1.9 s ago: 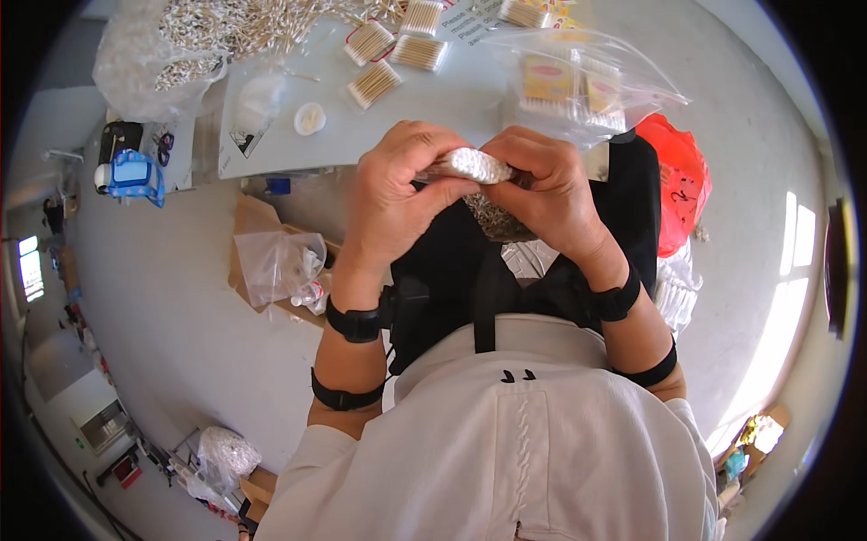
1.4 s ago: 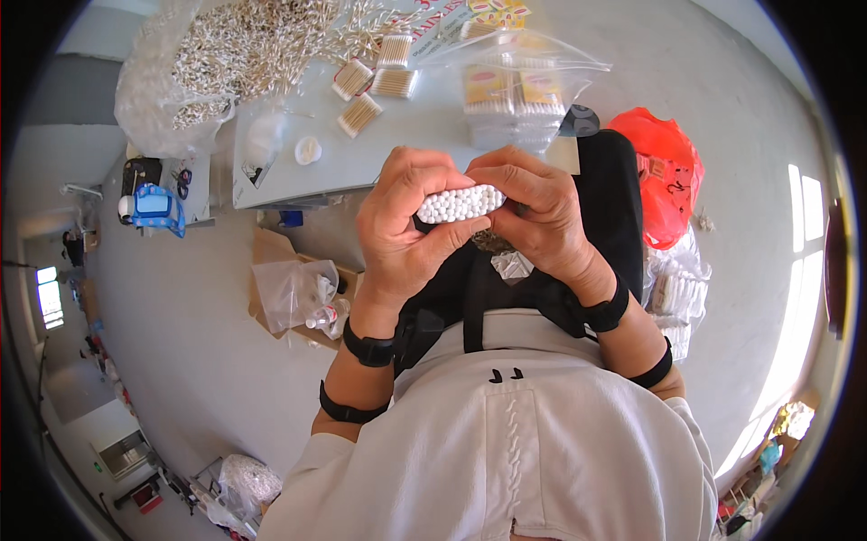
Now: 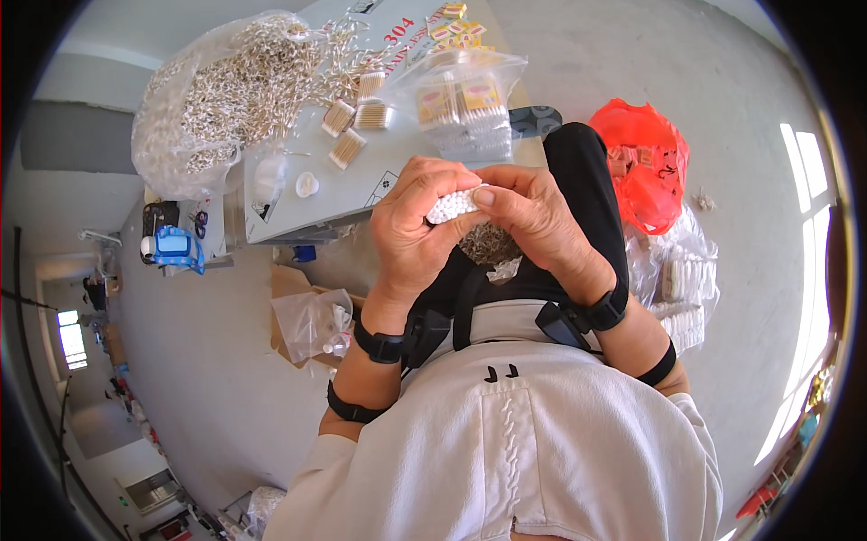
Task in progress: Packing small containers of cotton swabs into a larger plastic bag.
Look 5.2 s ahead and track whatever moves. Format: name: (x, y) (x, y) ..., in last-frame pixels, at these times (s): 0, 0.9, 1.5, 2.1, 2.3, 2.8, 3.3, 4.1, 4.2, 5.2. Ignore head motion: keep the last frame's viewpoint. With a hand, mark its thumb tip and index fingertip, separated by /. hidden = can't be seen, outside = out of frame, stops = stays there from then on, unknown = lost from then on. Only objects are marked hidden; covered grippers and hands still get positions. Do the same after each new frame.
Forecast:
small cotton swab pack: (455, 206) (477, 199) (485, 198) (473, 184) (472, 184) (467, 193) (467, 193) (456, 187) stops
left hand: (491, 212)/(471, 183) (485, 218)/(478, 185) (487, 219)/(487, 186) (476, 194)/(469, 175) (476, 195)/(468, 175) (477, 194)/(468, 171) (477, 193)/(469, 175) (448, 183)/(432, 158) (448, 184)/(433, 158) (462, 202)/(443, 157)
right hand: (475, 191)/(456, 188) (482, 205)/(466, 179) (495, 197)/(484, 168) (486, 202)/(475, 186) (484, 203)/(473, 189) (481, 209)/(473, 201) (481, 212)/(471, 200) (490, 199)/(489, 201) (490, 199)/(490, 201) (496, 185)/(500, 199)

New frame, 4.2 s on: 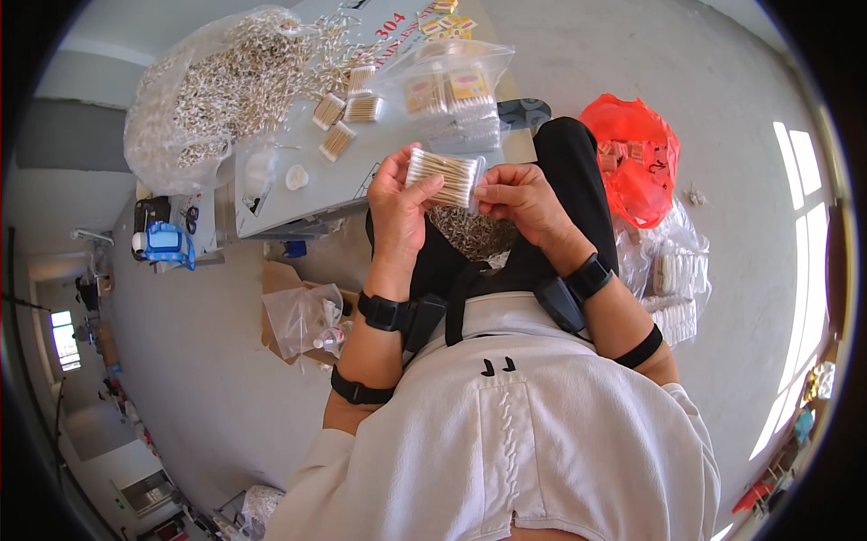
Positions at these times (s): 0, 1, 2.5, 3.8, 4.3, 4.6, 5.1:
large clear zip bag: (451, 95) (451, 95) (451, 95) (450, 83) (465, 77) (454, 65) (464, 93)
small cotton swab pack: (444, 177) (446, 176) (472, 161) (379, 56) (405, 62) (469, 132) (426, 76)
left hand: (436, 174)/(421, 149) (449, 191)/(430, 147) (462, 192)/(443, 145) (370, 62)/(347, 39) (392, 70)/(357, 42) (455, 144)/(441, 109) (411, 53)/(420, 55)
right hand: (478, 188)/(477, 191) (483, 174)/(487, 188) (498, 165)/(482, 163) (498, 56)/(498, 51) (493, 69)/(516, 69) (463, 131)/(466, 134) (515, 84)/(505, 73)

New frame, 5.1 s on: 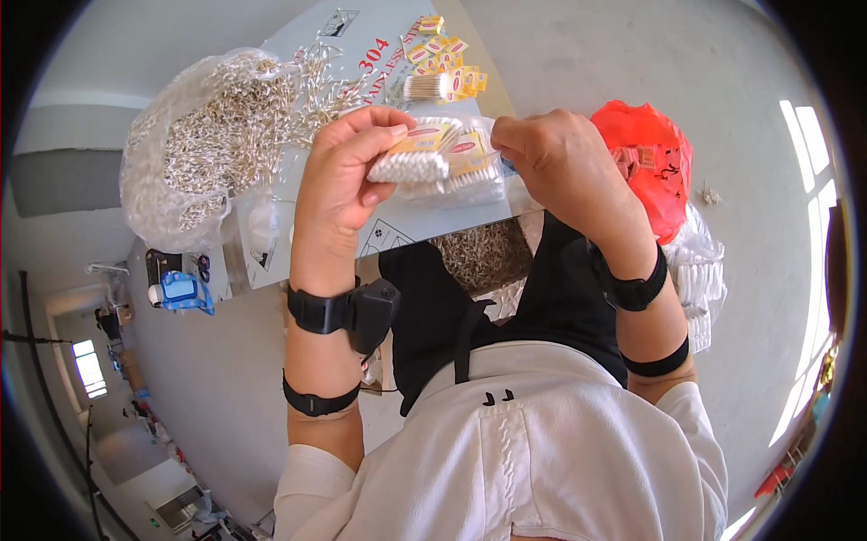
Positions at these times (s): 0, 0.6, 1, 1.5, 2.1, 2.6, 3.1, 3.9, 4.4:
large clear zip bag: (458, 162) (455, 159) (455, 153) (431, 155) (432, 159) (423, 172) (436, 160) (432, 162) (439, 163)
small cotton swab pack: (413, 154) (457, 151) (476, 148) hidden hidden hidden hidden hidden hidden
small cotton swab pack: (333, 197) (333, 197) (333, 197) (341, 189) (335, 191) (316, 151) (395, 200) (394, 208) (402, 151)
left hand: (392, 128)/(403, 127) (449, 133)/(447, 129) (457, 148)/(457, 142) (348, 204)/(336, 200) (328, 196)/(335, 190) (310, 170)/(277, 140) (396, 207)/(388, 200) (394, 205)/(383, 188) (387, 144)/(410, 118)
right hand: (515, 148)/(503, 135) (510, 171)/(501, 170) (504, 165)/(499, 161) (504, 170)/(512, 160) (503, 160)/(517, 160) (449, 134)/(445, 110) (474, 157)/(474, 125) (478, 161)/(466, 114) (489, 149)/(464, 128)

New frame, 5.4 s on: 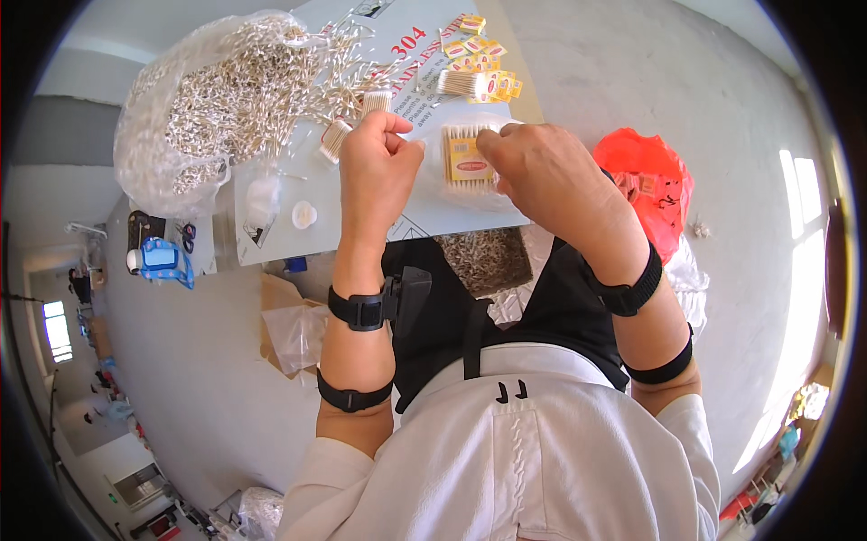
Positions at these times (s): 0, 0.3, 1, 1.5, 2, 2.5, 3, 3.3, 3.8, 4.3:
large clear zip bag: (477, 160) (476, 154) (495, 156) (491, 171) (493, 157) (502, 172) (506, 160) (501, 163) (516, 157) (521, 151)
small cotton swab pack: (463, 83) (463, 83) (463, 83) (468, 91) (431, 68) (505, 96) (466, 109) (464, 121) (518, 171) (536, 171)
left hand: (424, 144)/(411, 132) (437, 135)/(428, 117) (464, 123)/(462, 124) (459, 104)/(469, 74) (426, 70)/(426, 60) (493, 109)/(479, 53) (456, 110)/(436, 77) (457, 134)/(438, 107) (500, 159)/(490, 139) (517, 148)/(517, 131)
right hand: (503, 175)/(500, 158) (486, 177)/(481, 155) (531, 175)/(527, 167) (577, 181)/(588, 164) (588, 148)/(595, 139) (516, 121)/(523, 115) (575, 150)/(574, 142) (553, 166)/(563, 163) (562, 145)/(554, 136) (548, 155)/(544, 137)

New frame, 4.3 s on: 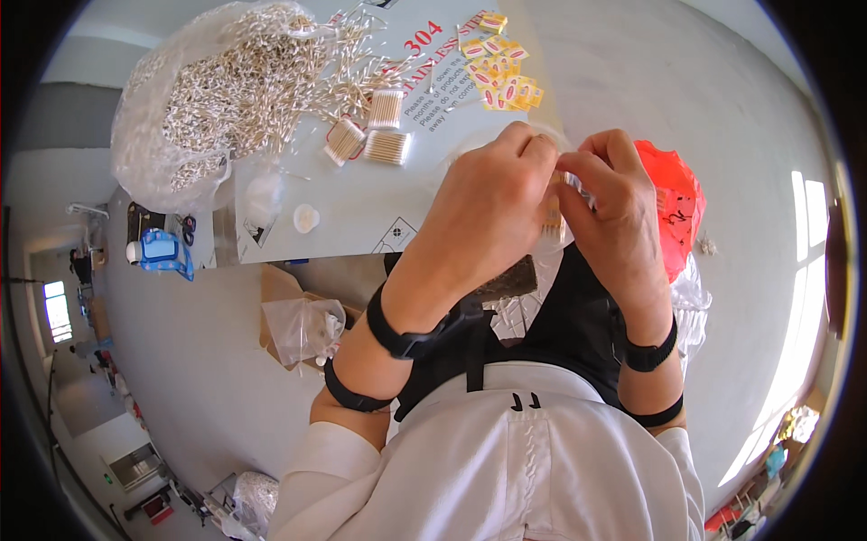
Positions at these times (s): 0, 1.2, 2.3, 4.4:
large clear zip bag: (539, 183) (506, 191) (508, 195) (487, 209)
small cotton swab pack: (387, 147) (358, 135) (485, 194) (470, 203)
left hand: (535, 178)/(537, 160) (348, 145)/(348, 126) (468, 175)/(493, 145) (396, 112)/(379, 112)
right hand: (568, 188)/(566, 169) (566, 180)/(569, 162) (541, 198)/(546, 160) (511, 210)/(496, 183)

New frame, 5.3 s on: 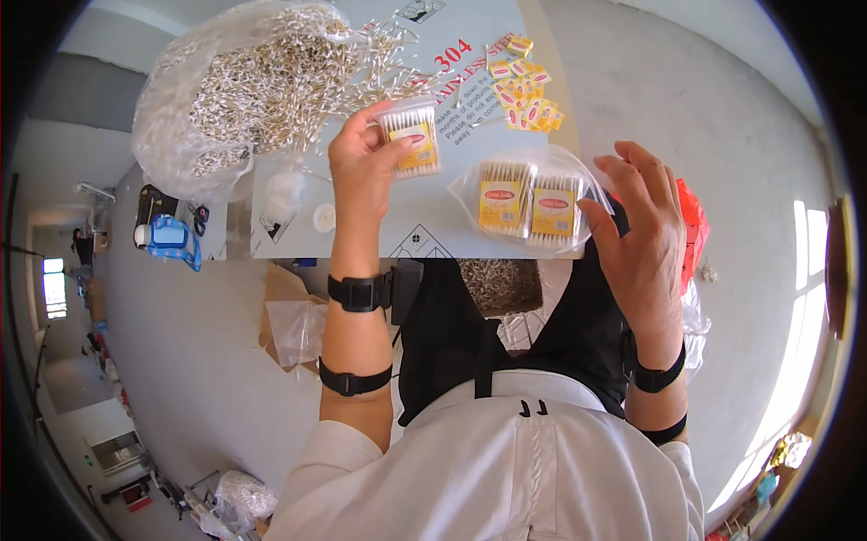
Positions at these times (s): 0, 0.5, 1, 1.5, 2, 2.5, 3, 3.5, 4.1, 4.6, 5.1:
large clear zip bag: (528, 200) (551, 198) (551, 191) (533, 207) (540, 209) (531, 196) (537, 191) stops
small cotton swab pack: (410, 139) (564, 208) (571, 211) (562, 210) (569, 212) (563, 206) hidden hidden hidden hidden hidden
small cotton swab pack: (370, 145) (370, 145) (370, 145) (369, 139) (360, 134) (392, 140) (491, 188) (511, 233) (517, 241) (520, 225) (524, 217)
left hand: (409, 140)/(391, 103) (564, 200)/(547, 165) (567, 207)/(563, 171) (369, 139)/(357, 132) (367, 146)/(362, 143) (394, 164)/(397, 141) (488, 225)/(454, 148) (494, 256)/(492, 182) (502, 261)/(504, 195) (501, 256)/(504, 185) (495, 233)/(488, 163)
right hand: (593, 205)/(604, 167) (599, 196)/(604, 199) (588, 189)/(598, 195) (569, 208)/(600, 198) (574, 212)/(607, 201) (569, 195)/(606, 182) (562, 188)/(557, 172) (571, 204)/(553, 185) (573, 236)/(554, 209) (573, 232)/(566, 214) (576, 229)/(568, 214)

